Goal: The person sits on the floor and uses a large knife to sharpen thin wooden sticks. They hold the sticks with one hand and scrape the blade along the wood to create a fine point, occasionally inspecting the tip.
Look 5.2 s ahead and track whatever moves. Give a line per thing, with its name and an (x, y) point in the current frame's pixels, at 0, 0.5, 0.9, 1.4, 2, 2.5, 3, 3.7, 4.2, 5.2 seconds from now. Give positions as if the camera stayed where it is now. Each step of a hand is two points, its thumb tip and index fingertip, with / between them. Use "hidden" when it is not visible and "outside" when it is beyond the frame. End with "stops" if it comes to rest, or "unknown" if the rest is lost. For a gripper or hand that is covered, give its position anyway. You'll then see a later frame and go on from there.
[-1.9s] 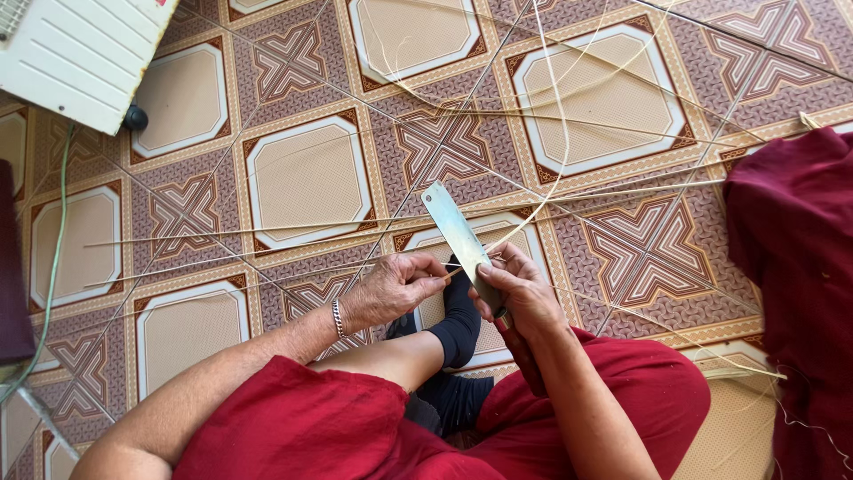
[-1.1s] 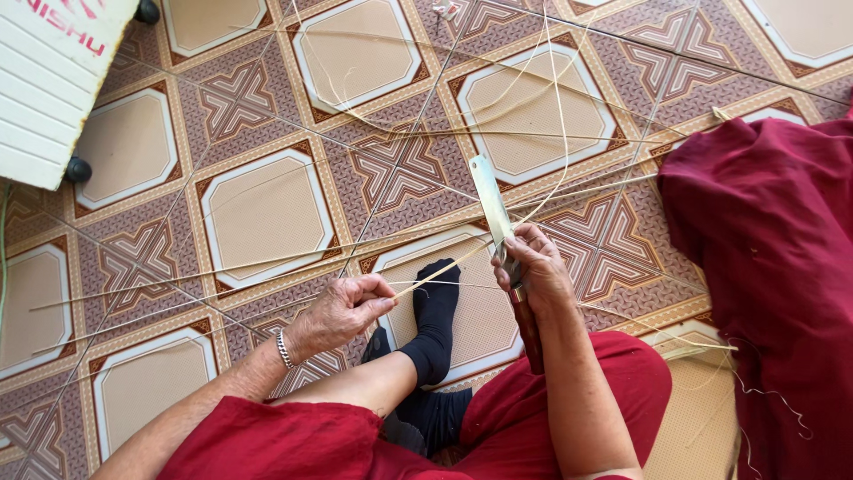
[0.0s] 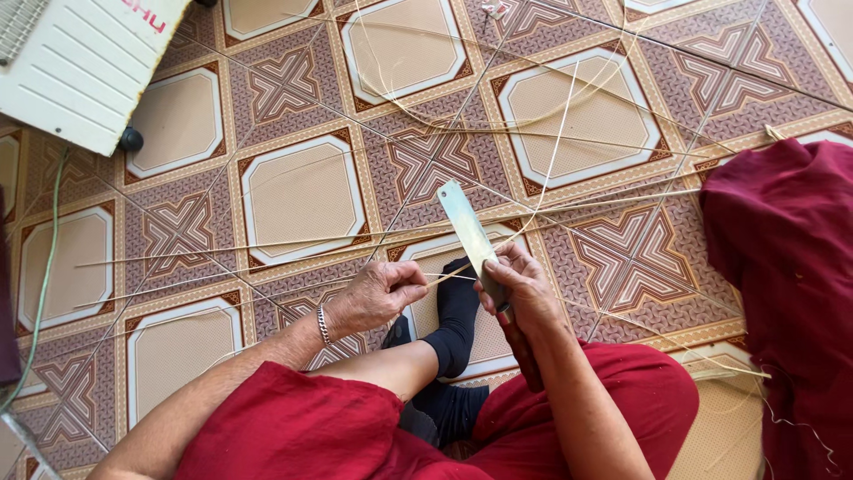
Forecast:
large knife with wooden handle: (493, 287) (520, 275) (542, 263) (471, 301) (483, 292) (488, 291) (479, 295) (513, 275) (527, 268) (492, 288)
thin pale wooden strip: (544, 191) (567, 190) (604, 193) (611, 200) (577, 179) (593, 178) (584, 182) (603, 195) (607, 202) (623, 196)
left hand: (426, 293)/(422, 293) (411, 299)/(409, 301) (404, 289)/(408, 288) (427, 281)/(428, 277) (427, 283)/(428, 279) (428, 289)/(430, 285) (436, 291)/(435, 288) (423, 294)/(422, 295) (416, 300)/(416, 298) (424, 290)/(425, 289)
right hand: (490, 262)/(491, 258) (519, 249)/(521, 246) (550, 239)/(546, 234) (468, 280)/(465, 264) (481, 272)/(479, 260) (486, 267)/(488, 261) (474, 272)/(475, 266) (512, 250)/(516, 250) (530, 242)/(533, 240) (494, 263)/(496, 255)

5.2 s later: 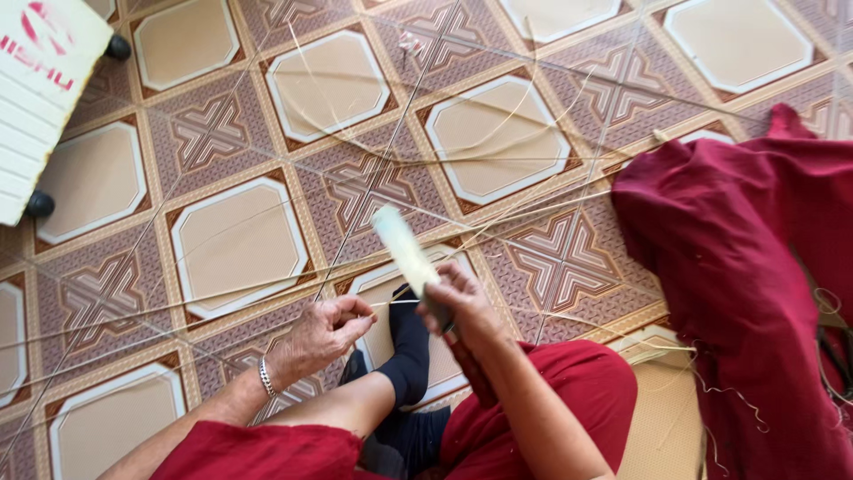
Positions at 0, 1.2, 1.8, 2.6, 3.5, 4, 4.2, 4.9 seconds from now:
large knife with wooden handle: (435, 307) (548, 264) (528, 264) (429, 308) (466, 289) (553, 259) (584, 259) (543, 263)
thin pale wooden strip: (533, 204) (525, 237) (457, 180) (506, 202) (509, 216) (509, 247) (509, 214) (530, 226)
left hand: (370, 321)/(372, 319) (350, 336)/(356, 335) (345, 296)/(345, 295) (384, 309)/(389, 323) (376, 317)/(380, 330) (368, 323)/(372, 335) (359, 315)/(367, 327) (360, 310)/(356, 304)
right hand: (433, 282)/(434, 274) (547, 239)/(551, 235) (533, 244)/(530, 236) (420, 291)/(419, 288) (461, 267)/(465, 260) (561, 234)/(563, 227) (596, 227)/(592, 215) (546, 236)/(545, 220)

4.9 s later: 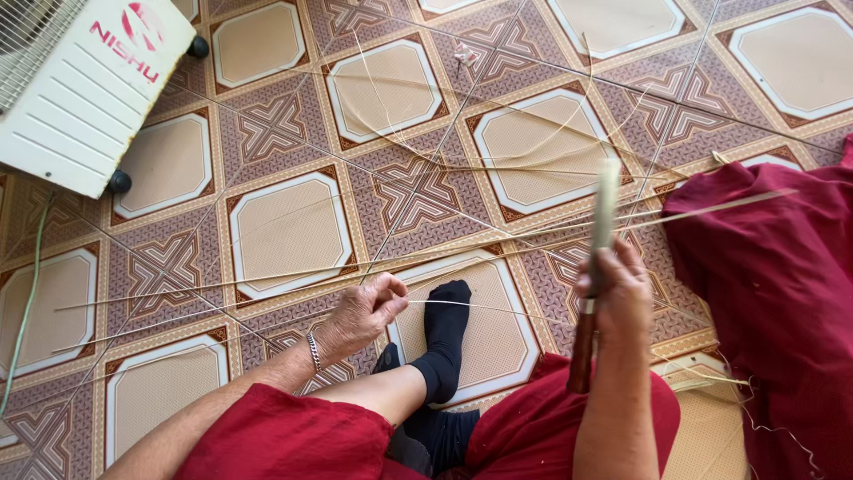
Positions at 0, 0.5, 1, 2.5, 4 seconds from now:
large knife with wooden handle: (594, 276) (463, 317) (506, 290) (566, 276) (647, 273)
thin pale wooden strip: (586, 237) (553, 218) (571, 222) (567, 244) outside
left hand: (405, 303)/(401, 297) (417, 303)/(421, 310) (411, 311)/(414, 318) (402, 311)/(405, 318) outside
right hand: (601, 249)/(601, 233) (457, 296)/(450, 284) (500, 263)/(499, 264) (572, 251)/(573, 248) (666, 246)/(662, 236)

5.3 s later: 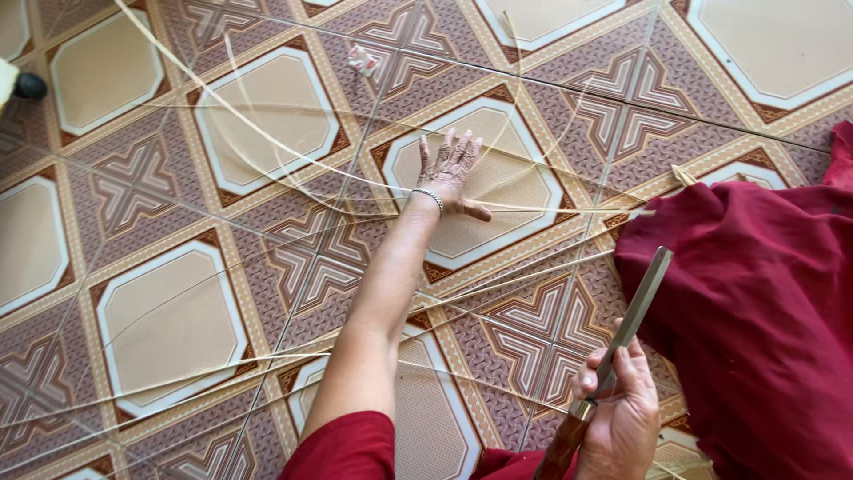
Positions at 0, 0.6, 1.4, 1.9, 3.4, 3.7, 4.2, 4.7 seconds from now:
large knife with wooden handle: (604, 369) (612, 379) (636, 389) (639, 410) outside outside outside outside
thin pale wooden strip: (426, 131) (441, 207) (446, 244) (467, 359) (445, 475) outside outside outside
left hand: (485, 225)/(473, 139) (442, 203)/(446, 204) (464, 258)/(465, 247) (468, 361)/(466, 354) outside outside outside outside
right hand: (629, 351)/(622, 327) (639, 353)/(635, 331) (665, 370)/(659, 346) (659, 393)/(658, 362) outside/(379, 466) outside outside/(415, 470) outside

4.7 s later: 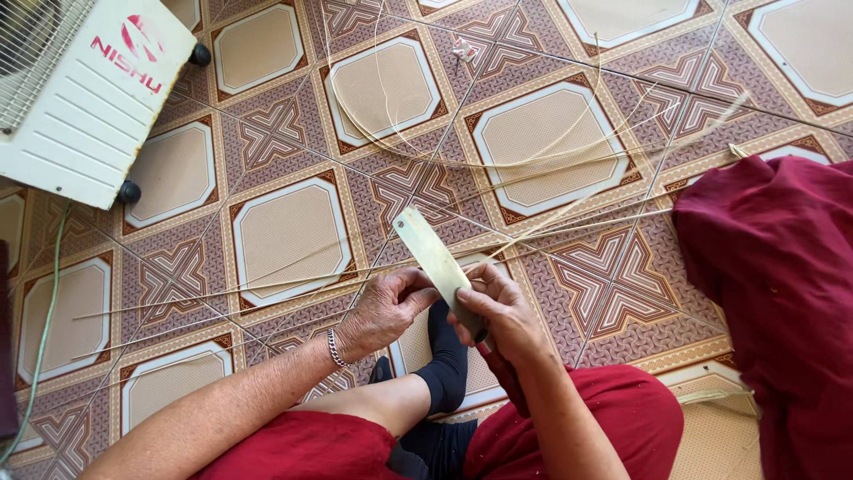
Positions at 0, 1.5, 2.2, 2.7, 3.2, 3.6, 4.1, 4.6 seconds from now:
large knife with wooden handle: (467, 312) (466, 311) (528, 279) (487, 302) (512, 288) (560, 275) (535, 285) (596, 273)
thin pale wooden strip: (586, 197) (580, 206) (569, 234) (585, 230) (569, 225) (576, 233) (580, 233) (569, 231)
left hand: (436, 295)/(438, 293) (442, 289)/(449, 279) (421, 287)/(424, 284) (442, 291)/(439, 286) (437, 297)/(434, 297) (427, 299)/(424, 301) (431, 300)/(429, 300) (420, 294)/(419, 298)
right hand: (464, 289)/(460, 281) (466, 285)/(464, 274) (527, 253)/(529, 246) (480, 279)/(479, 275) (508, 264)/(509, 261) (563, 251)/(567, 245) (532, 261)/(537, 253) (601, 244)/(600, 238)

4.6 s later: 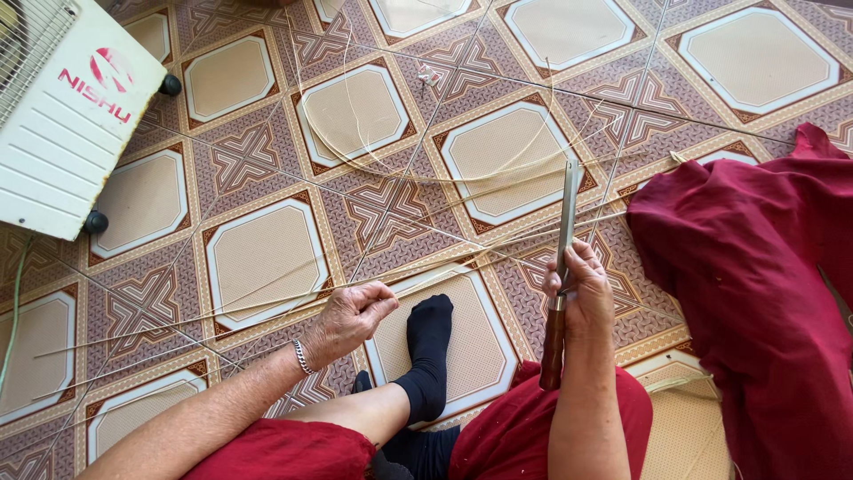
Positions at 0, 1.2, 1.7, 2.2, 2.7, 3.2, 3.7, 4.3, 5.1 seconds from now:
large knife with wooden handle: (561, 275) (519, 290) (588, 275) (587, 272) (500, 299) (508, 300) (501, 299) (493, 321) (536, 313)
thin pale wooden strip: (533, 236) (537, 242) (382, 210) (99, 28) (482, 255) (593, 210) (552, 198) (553, 208) (619, 224)
left hand: (397, 304)/(397, 308) (407, 310)/(408, 303) (393, 211)/(391, 211) outside (416, 263)/(420, 262) (453, 313)/(466, 306) (429, 309)/(430, 303) (438, 328)/(438, 323) (421, 323)/(421, 318)
right hand: (564, 248)/(562, 243) (518, 267)/(519, 256) (598, 250)/(595, 240) (602, 246)/(597, 231) (498, 273)/(486, 250) (500, 270)/(497, 253) (494, 277)/(492, 257) (489, 300)/(491, 290) (535, 288)/(540, 274)

